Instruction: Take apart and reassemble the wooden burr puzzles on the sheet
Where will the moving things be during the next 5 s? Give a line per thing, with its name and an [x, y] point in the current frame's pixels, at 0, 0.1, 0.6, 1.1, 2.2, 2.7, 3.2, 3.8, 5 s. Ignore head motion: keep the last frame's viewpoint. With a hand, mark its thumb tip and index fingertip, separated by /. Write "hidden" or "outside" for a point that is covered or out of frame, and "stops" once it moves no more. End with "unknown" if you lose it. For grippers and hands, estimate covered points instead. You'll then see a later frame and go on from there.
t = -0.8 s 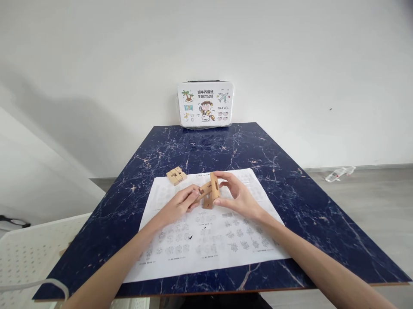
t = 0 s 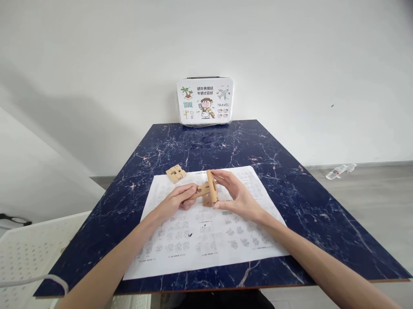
darker wooden cross burr puzzle: [203, 190] [204, 191] [207, 188] [209, 195] [203, 189] [198, 182] [203, 185] [206, 194] [210, 194]
slotted wooden puzzle piece: [206, 201] [206, 201] [206, 201] [206, 201] [206, 201] [208, 195] [223, 173] [210, 190] [212, 193]
left hand: [198, 188]/[192, 199] [198, 188]/[195, 199] [198, 184]/[202, 190] [203, 189]/[207, 195] [199, 185]/[200, 192] [191, 178]/[192, 186] [195, 184]/[196, 189] [202, 196]/[203, 195] [203, 197]/[203, 197]
right hand: [212, 209]/[213, 172] [210, 213]/[211, 174] [208, 210]/[211, 174] [204, 217]/[206, 180] [202, 215]/[208, 176] [206, 206]/[207, 182] [220, 181]/[228, 166] [208, 208]/[215, 177] [214, 212]/[213, 176]

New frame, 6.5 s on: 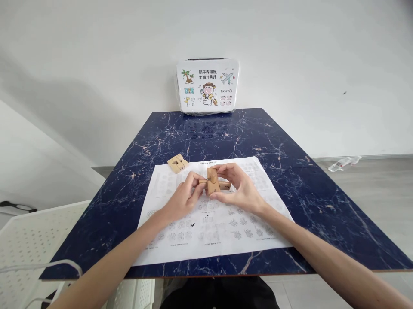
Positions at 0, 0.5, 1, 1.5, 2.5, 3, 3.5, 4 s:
darker wooden cross burr puzzle: [215, 183] [211, 179] [211, 183] [211, 181] [212, 178] [243, 156] [252, 159] [252, 159]
left hand: [205, 183]/[203, 185] [211, 194]/[207, 174] [213, 193]/[207, 179] [209, 192]/[209, 175] [199, 175]/[201, 177] [199, 177]/[199, 174] [187, 169]/[188, 168] [180, 168]/[174, 158]
right hand: [210, 197]/[219, 172] [209, 187]/[219, 173] [205, 194]/[216, 176] [205, 193]/[215, 176] [209, 191]/[216, 172] [239, 158]/[251, 155] [255, 151]/[258, 145] [227, 175]/[225, 178]

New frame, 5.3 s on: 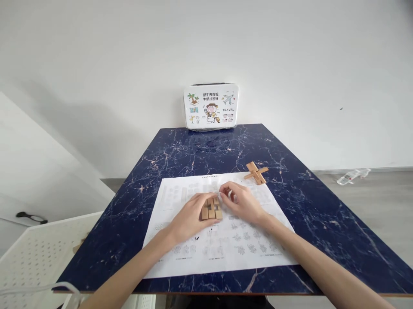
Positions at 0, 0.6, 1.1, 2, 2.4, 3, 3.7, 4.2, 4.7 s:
pale wooden burr puzzle: [210, 209] [210, 209] [210, 201] [213, 201] [212, 201] [212, 203] [197, 186] [203, 190] [209, 201]
left hand: [220, 221]/[218, 195] [212, 227]/[207, 201] [209, 208]/[209, 188] [208, 195]/[209, 207] [210, 195]/[211, 208] [213, 200]/[211, 212] [198, 184]/[202, 192] [199, 186]/[205, 188] [206, 195]/[211, 188]
right hand: [223, 195]/[220, 195] [217, 224]/[214, 200] [217, 206]/[214, 183] [216, 202]/[207, 184] [214, 204]/[206, 188] [214, 206]/[206, 189] [207, 223]/[206, 202] [225, 184]/[217, 188] [214, 198]/[206, 198]

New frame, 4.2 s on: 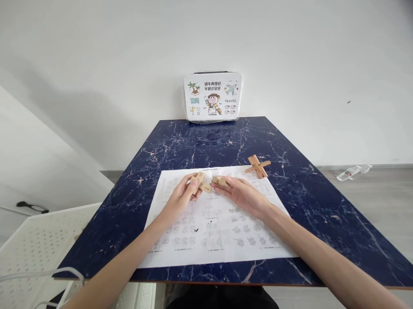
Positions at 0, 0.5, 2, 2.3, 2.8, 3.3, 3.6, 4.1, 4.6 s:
pale wooden burr puzzle: [203, 183] [208, 193] [207, 201] [207, 201] [241, 168] stops
left hand: [198, 179]/[204, 181] [205, 188]/[211, 180] [217, 219]/[216, 189] [216, 217]/[216, 185] [208, 196]/[209, 185] [163, 239]/[166, 226] [156, 231]/[155, 221] [156, 232]/[155, 225] [152, 230]/[152, 227]
right hand: [226, 177]/[217, 181] [213, 191]/[205, 191] [212, 195]/[218, 208] [212, 193]/[219, 208] [227, 175]/[226, 183] [249, 224]/[250, 236] [255, 228]/[254, 237] [254, 229]/[252, 238] [252, 229]/[251, 238]

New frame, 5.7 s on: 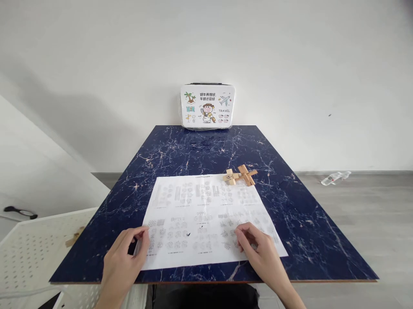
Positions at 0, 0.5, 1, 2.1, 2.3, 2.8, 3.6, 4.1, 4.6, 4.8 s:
darker wooden cross burr puzzle: [247, 175] [247, 175] [247, 175] [219, 187] [216, 193] [210, 198] stops
left hand: [146, 234]/[146, 232] [147, 235]/[147, 233] [148, 235]/[148, 231] [201, 218]/[197, 193] [217, 222]/[212, 176] [218, 222]/[217, 187] [218, 219]/[212, 186] [218, 217]/[214, 185] stops
right hand: [237, 229]/[236, 241] [239, 234]/[239, 243] [241, 231]/[240, 241] [222, 195]/[226, 205] [222, 200]/[230, 210] [220, 200]/[228, 211] [217, 196]/[225, 209] [217, 195]/[219, 203] [218, 196]/[218, 198] [217, 195]/[217, 197]

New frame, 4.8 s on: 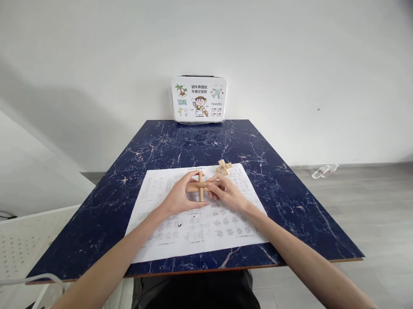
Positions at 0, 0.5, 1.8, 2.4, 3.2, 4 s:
right hand: [207, 183]/[208, 186] [207, 184]/[207, 186] [210, 186]/[207, 188] [208, 184]/[206, 186] [206, 187]/[210, 194] [206, 190]/[210, 199]

